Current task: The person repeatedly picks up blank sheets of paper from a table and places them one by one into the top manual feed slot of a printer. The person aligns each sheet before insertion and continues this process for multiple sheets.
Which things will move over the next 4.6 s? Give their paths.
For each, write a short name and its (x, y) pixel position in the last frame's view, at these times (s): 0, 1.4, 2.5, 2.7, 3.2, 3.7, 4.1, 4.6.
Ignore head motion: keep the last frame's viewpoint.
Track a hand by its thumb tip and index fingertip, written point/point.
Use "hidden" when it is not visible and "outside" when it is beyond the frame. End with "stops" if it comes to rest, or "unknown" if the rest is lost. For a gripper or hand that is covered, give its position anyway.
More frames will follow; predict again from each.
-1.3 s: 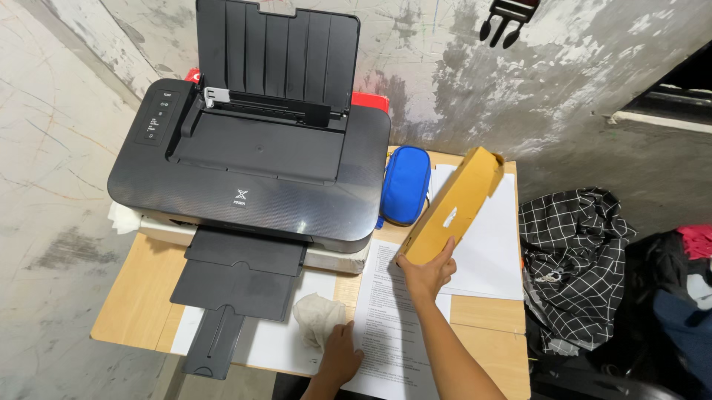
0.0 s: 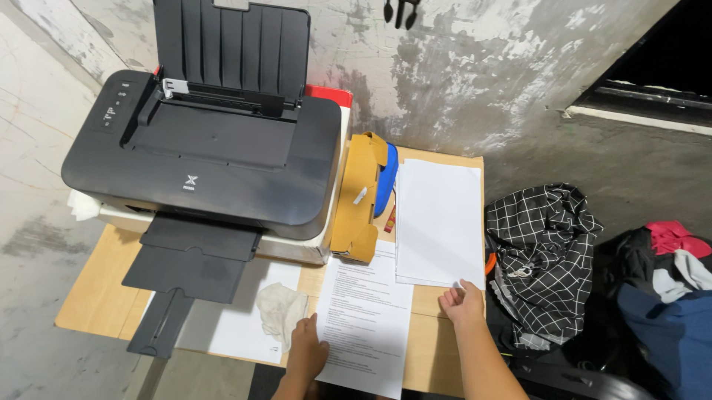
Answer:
stack of blank white paper: (441, 223) (435, 252) (438, 242) (436, 278) (406, 316) (403, 321) (409, 322) (420, 322)
left hand: (323, 343)/(313, 314) (326, 332)/(325, 307) (419, 278)/(419, 268) (400, 309)/(401, 299) (346, 353)/(350, 341) (323, 350)/(328, 335) (336, 355)/(339, 343) (362, 374)/(354, 348)
right hand: (462, 280)/(453, 286) (443, 318)/(452, 312) (467, 302)/(449, 302) (471, 329)/(468, 322) (432, 382)/(441, 382) (425, 390)/(439, 395) (441, 395)/(452, 390) (441, 397)/(457, 381)

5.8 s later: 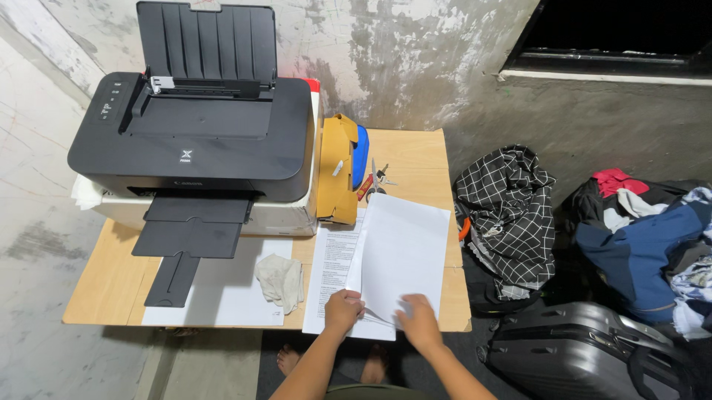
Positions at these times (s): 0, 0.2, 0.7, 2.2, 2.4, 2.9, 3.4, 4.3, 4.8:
stack of blank white paper: (402, 263) (398, 264) (394, 264) (397, 267) (395, 270) (196, 122) stops
blank white sheet of paper: (405, 261) (404, 262) (404, 261) (401, 264) (399, 267) (399, 268) (356, 169) (263, 90) (264, 89)
left hand: (362, 306)/(360, 299) (359, 301)/(361, 296) (364, 293)/(365, 291) (364, 294)/(366, 286) (363, 296)/(358, 284) (354, 292)/(350, 275) (282, 220)/(287, 201) (144, 85)/(139, 82) (146, 81)/(138, 75)
right hand: (399, 313)/(404, 299) (366, 304)/(370, 289) (369, 301)/(370, 293) (378, 308)/(377, 307) (426, 289)/(437, 282) (433, 261)/(429, 260) (389, 171)/(391, 161) (283, 93)/(291, 88) (283, 93)/(288, 91)

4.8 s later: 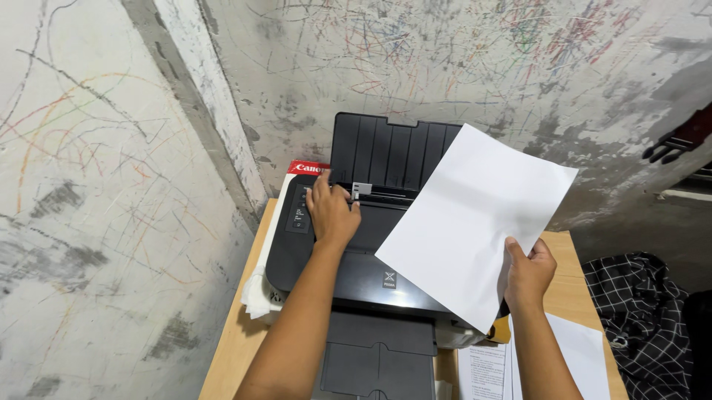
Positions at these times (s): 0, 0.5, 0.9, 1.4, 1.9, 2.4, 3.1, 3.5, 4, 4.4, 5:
blank white sheet of paper: (478, 226) (479, 225) (481, 226) (481, 226) (479, 227) (477, 226) (482, 224) (464, 165) (435, 106) (420, 114) (419, 110)
left hand: (357, 205)/(347, 196) (343, 190)/(323, 164) (342, 194)/(329, 169) (335, 195)/(329, 174) (342, 199)/(327, 174) (352, 198)/(327, 170) (345, 193)/(326, 169) (372, 166)/(369, 158) (353, 142)/(351, 130) (351, 152)/(349, 142) (350, 145)/(348, 137)
right hand: (509, 237)/(512, 234) (510, 241)/(512, 236) (512, 240)/(514, 236) (512, 241)/(515, 239) (509, 241)/(513, 239) (508, 242)/(511, 238) (510, 239)/(514, 234) (498, 189)/(504, 179) (471, 128)/(473, 120) (452, 133)/(455, 126) (454, 129)/(456, 123)

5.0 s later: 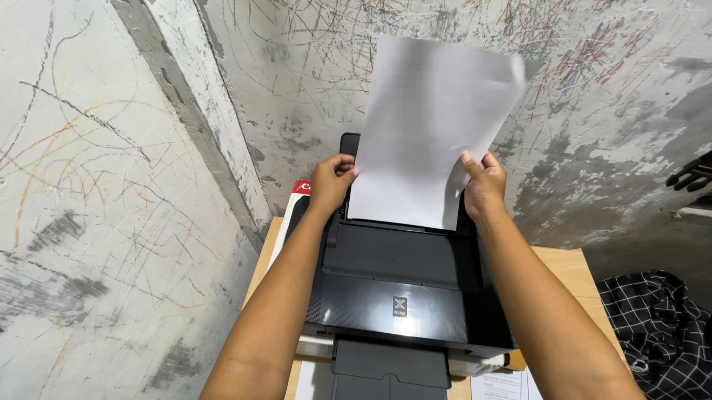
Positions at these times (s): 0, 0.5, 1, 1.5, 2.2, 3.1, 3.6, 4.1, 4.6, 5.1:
blank white sheet of paper: (427, 136) (427, 136) (420, 140) (414, 136) (411, 144) (408, 157) stops
left hand: (358, 171)/(356, 162) (356, 173)/(356, 163) (354, 185)/(352, 176) (350, 183)/(349, 176) (350, 192)/(349, 184) (351, 190)/(347, 178) (351, 189)/(345, 176) (348, 193)/(345, 179) (348, 199)/(345, 179) (348, 206)/(341, 169)
right hand: (463, 154)/(465, 148) (463, 163)/(468, 154) (458, 158)/(462, 147) (445, 198)/(454, 175) (446, 205)/(455, 202) (449, 204)/(456, 207) (449, 203)/(456, 206) (456, 198)/(457, 203) (454, 201)/(459, 202) (456, 207)/(460, 198)

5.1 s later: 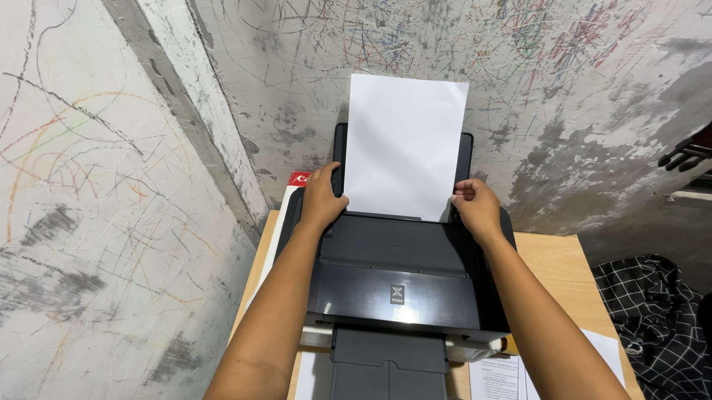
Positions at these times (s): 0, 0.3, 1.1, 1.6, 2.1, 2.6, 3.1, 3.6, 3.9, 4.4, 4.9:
left hand: (344, 198)/(336, 162) (342, 197)/(334, 162) (341, 186)/(338, 186) (341, 188)/(338, 186) (342, 186)/(338, 188) (346, 188)/(342, 188) (343, 190)/(339, 190) (344, 187)/(340, 187) (345, 192)/(341, 191) stops
right hand: (453, 197)/(457, 188) (453, 197)/(458, 188) (451, 200)/(450, 192) (454, 199)/(455, 192) (483, 219)/(485, 208) (472, 217)/(477, 204) (448, 201)/(455, 203) (443, 201)/(453, 204) stops

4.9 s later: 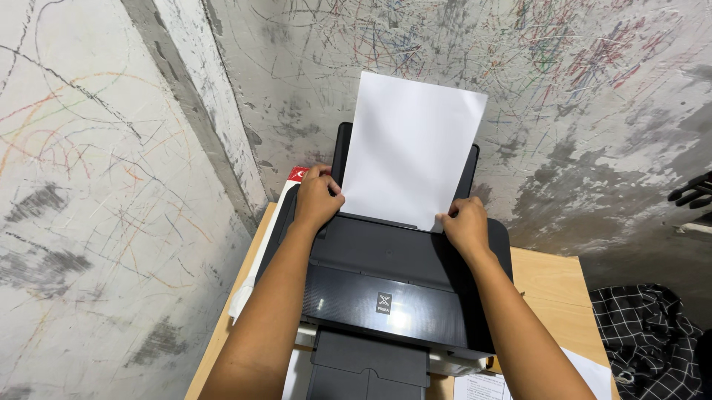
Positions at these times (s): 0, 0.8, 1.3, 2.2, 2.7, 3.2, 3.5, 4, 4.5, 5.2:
left hand: (339, 198)/(336, 197) (341, 195)/(337, 197) (340, 194)/(335, 195) (316, 188)/(306, 184) (316, 190)/(304, 186) (338, 210)/(323, 201) (339, 214)/(331, 209) (340, 216)/(332, 219) (338, 212)/(331, 210) (340, 197)/(335, 194)
right hand: (438, 215)/(450, 215) (436, 217)/(449, 220) (441, 214)/(449, 217) (471, 238)/(501, 218) (470, 237)/(499, 215) (472, 239)/(494, 225) (471, 241)/(492, 227) (469, 241)/(488, 228) (464, 225)/(477, 213) (439, 214)/(450, 215)

